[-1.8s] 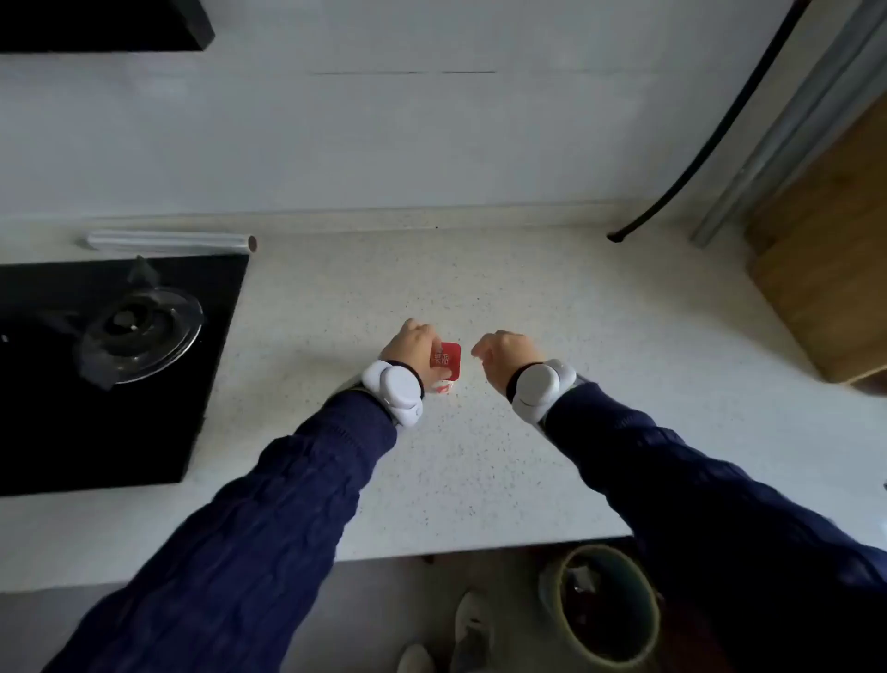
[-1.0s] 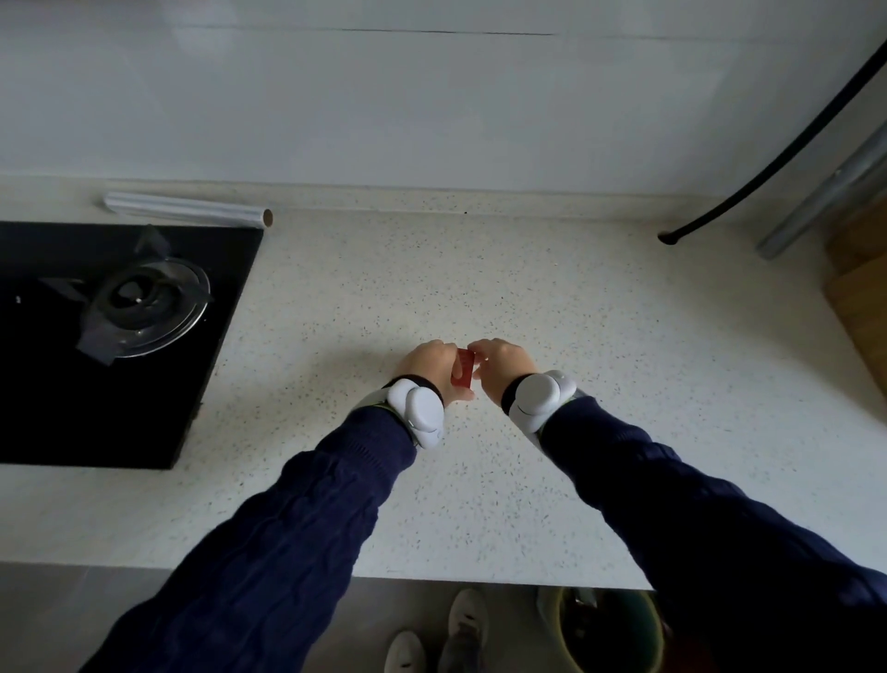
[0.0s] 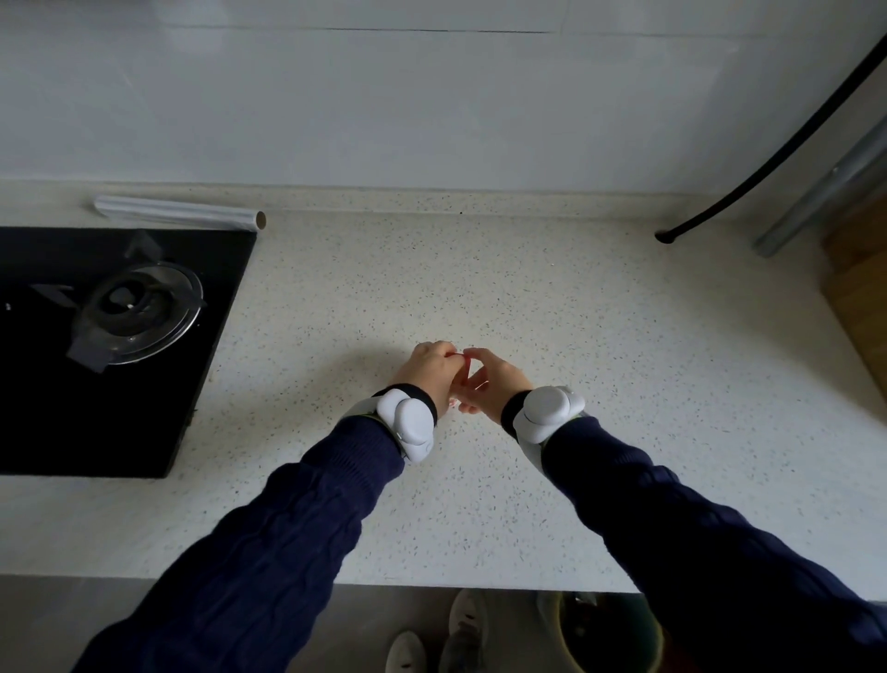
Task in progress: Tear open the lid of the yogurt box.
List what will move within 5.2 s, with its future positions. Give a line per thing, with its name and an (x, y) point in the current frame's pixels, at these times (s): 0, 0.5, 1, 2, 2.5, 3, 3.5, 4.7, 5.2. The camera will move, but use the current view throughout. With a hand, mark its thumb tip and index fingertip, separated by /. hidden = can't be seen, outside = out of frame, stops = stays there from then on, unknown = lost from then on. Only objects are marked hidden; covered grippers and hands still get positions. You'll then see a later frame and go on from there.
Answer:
red foil yogurt lid: (463, 366) (459, 363) (459, 361) (459, 361) (446, 361) (436, 357) (436, 358) (433, 362) (442, 365)
left hand: (448, 384)/(455, 370) (459, 391)/(456, 371) (465, 394)/(458, 372) (452, 378)/(448, 374) (433, 354)/(428, 368) (426, 339)/(425, 347) (434, 340)/(428, 345) (420, 380)/(410, 372) (422, 383)/(415, 376)
right hand: (448, 390)/(461, 352) (463, 395)/(466, 366) (473, 393)/(457, 381) (457, 398)/(454, 372) (459, 397)/(452, 377) (459, 397)/(456, 369) (470, 383)/(463, 372) (440, 341)/(439, 342) (477, 354)/(471, 348)

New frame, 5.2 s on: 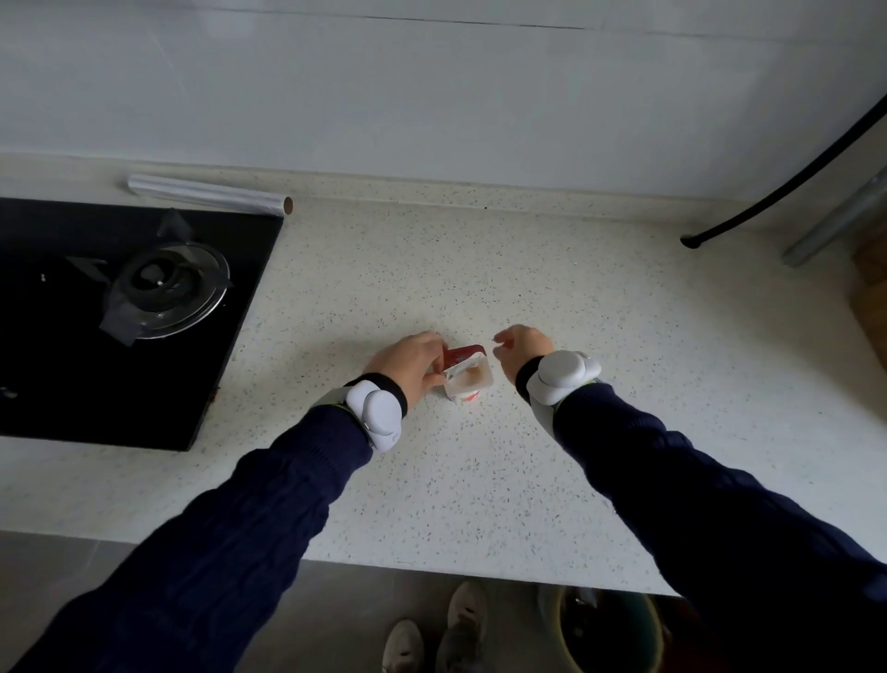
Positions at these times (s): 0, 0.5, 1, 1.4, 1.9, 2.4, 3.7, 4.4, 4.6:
small white yogurt cup: (468, 379) (472, 387) (472, 391) (472, 387) (471, 387) (467, 391) (473, 388) (477, 399) (479, 398)
left hand: (443, 373)/(436, 365) (449, 383)/(440, 381) (441, 367)/(436, 371) (425, 354)/(424, 352) (435, 362)/(426, 360) (454, 358)/(447, 353) (443, 385)/(440, 387) (449, 400)/(456, 406) (449, 403)/(456, 414)
right hand: (498, 348)/(492, 342) (486, 401)/(484, 412) (474, 406)/(471, 416) (482, 406)/(472, 416) (483, 400)/(485, 416) (453, 343)/(452, 340) (520, 368)/(513, 376) (481, 413)/(478, 426) (477, 412)/(472, 422)

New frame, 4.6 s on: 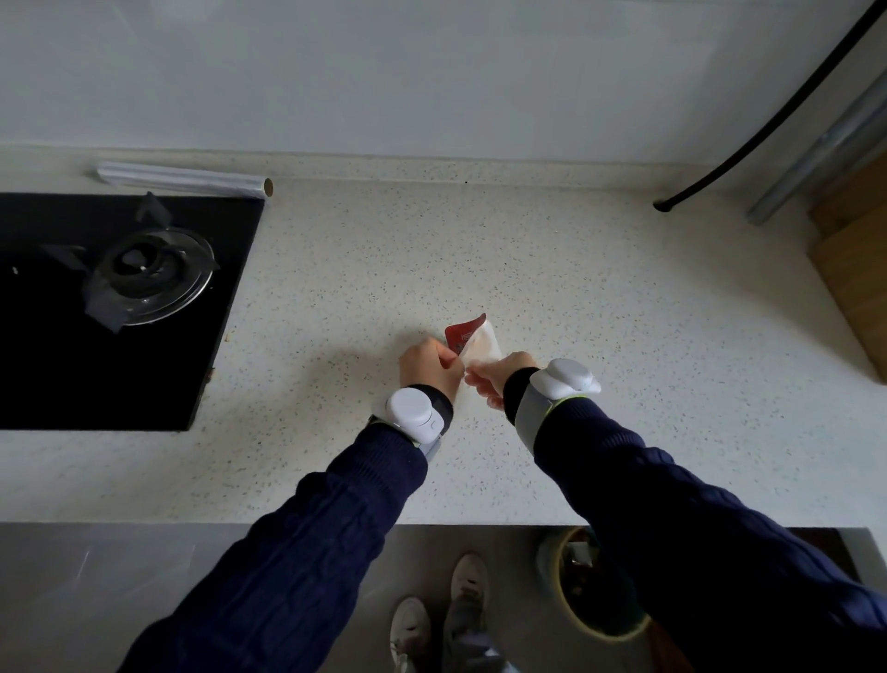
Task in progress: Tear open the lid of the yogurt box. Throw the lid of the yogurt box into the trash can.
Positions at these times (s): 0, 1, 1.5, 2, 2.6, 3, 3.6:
red foil yogurt lid: (463, 333) (459, 314) (457, 309) (456, 306) (447, 294) (449, 276) (565, 386)
left hand: (446, 364)/(453, 374) (428, 314)/(435, 314) (431, 315)/(434, 313) (429, 296)/(432, 298) (422, 286)/(423, 286) (425, 276)/(428, 279) (539, 361)/(539, 365)
right hand: (473, 371)/(470, 378) (474, 370)/(473, 373) (469, 366)/(469, 369) (468, 363)/(465, 370) (467, 363)/(465, 369) (473, 362)/(468, 371) (610, 367)/(592, 371)

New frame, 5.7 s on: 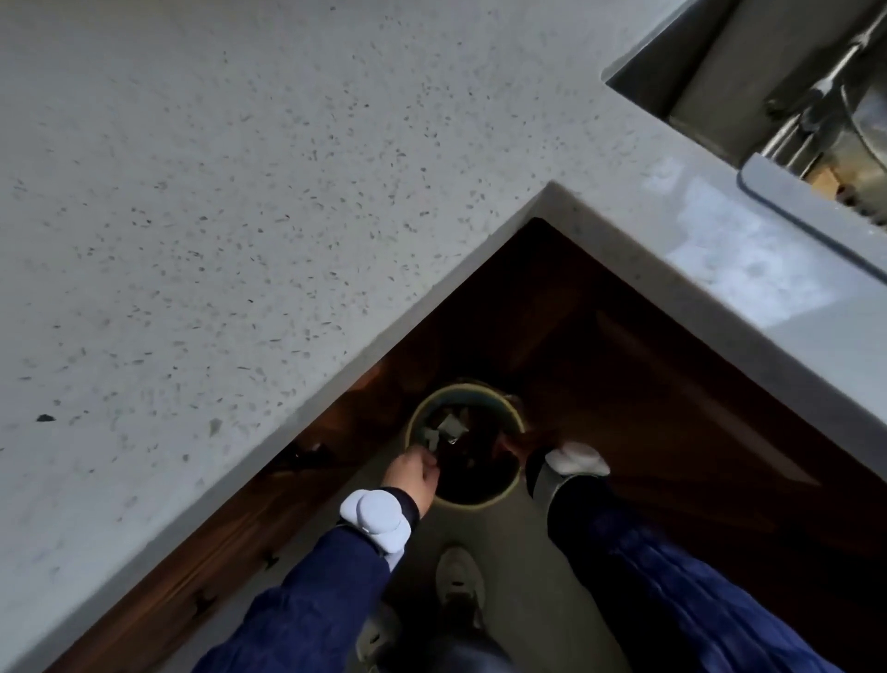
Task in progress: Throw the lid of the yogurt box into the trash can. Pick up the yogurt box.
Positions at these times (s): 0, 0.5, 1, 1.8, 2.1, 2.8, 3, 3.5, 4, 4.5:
left hand: (430, 468)/(429, 461) (433, 468)/(435, 465) (432, 507)/(434, 500) (172, 515)/(219, 489) outside outside outside outside outside outside

